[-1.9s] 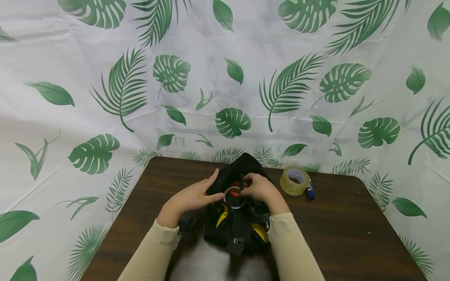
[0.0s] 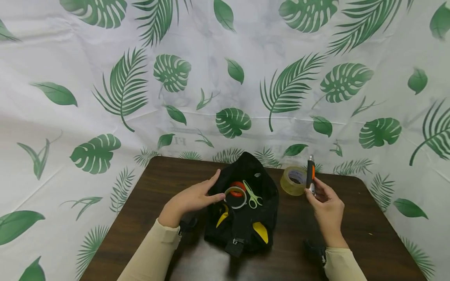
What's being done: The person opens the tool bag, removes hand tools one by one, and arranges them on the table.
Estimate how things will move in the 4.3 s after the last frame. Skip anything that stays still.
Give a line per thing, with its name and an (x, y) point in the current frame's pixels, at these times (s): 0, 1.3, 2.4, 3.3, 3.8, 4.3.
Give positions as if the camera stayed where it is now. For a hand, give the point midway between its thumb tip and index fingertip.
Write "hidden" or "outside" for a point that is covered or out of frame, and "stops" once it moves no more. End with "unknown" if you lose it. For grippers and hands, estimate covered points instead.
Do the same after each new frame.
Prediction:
orange and black utility knife: (311, 174) (324, 194) (322, 193) stops
right hand: (312, 184) (327, 201) (327, 200) (326, 192) (290, 181) (254, 175)

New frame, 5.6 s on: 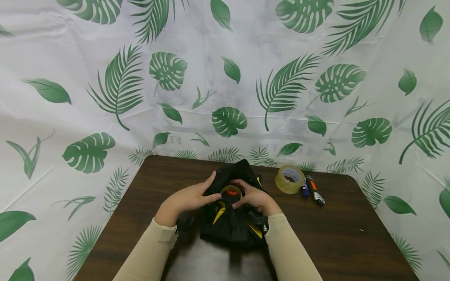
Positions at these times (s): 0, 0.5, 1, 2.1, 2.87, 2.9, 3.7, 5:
white tape roll with yellow core: (231, 195) (232, 195) (232, 195) (234, 185) (258, 172) (260, 172) (328, 169) (335, 196)
right hand: (232, 193) (234, 196) (234, 197) (236, 183) (264, 172) (267, 171) (332, 170) (339, 199)

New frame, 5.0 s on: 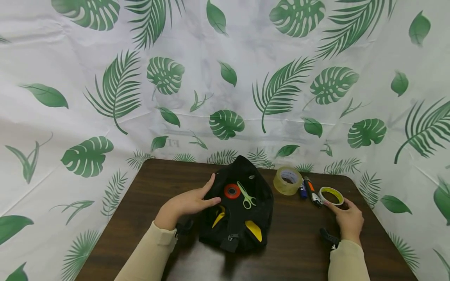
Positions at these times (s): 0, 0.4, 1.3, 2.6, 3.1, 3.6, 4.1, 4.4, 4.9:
right hand: (337, 200) (340, 199) (355, 196) (273, 180) (232, 184) (231, 185) (233, 189) (234, 191) (235, 194)

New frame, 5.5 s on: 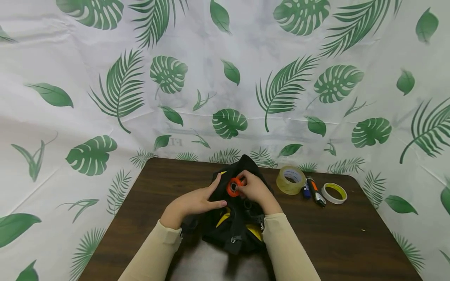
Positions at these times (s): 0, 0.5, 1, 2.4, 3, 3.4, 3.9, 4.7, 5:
orange tape roll: (236, 187) (252, 174) (286, 190) (293, 209) stops
right hand: (238, 183) (261, 169) (296, 183) (300, 210) (298, 211) (301, 207) (286, 196) (243, 187) (240, 185)

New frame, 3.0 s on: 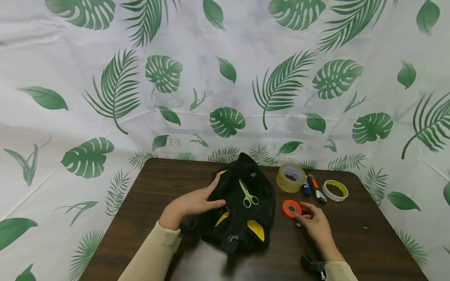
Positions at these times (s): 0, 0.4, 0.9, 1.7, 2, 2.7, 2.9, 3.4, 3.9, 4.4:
light green scissors: (247, 194) (247, 194) (247, 194) (247, 194) (247, 194) (242, 191) (243, 192) (243, 192) (242, 192) (246, 181)
right hand: (298, 210) (301, 205) (285, 194) (241, 187) (239, 184) (244, 192) (245, 192) (246, 192) (244, 188) (247, 188)

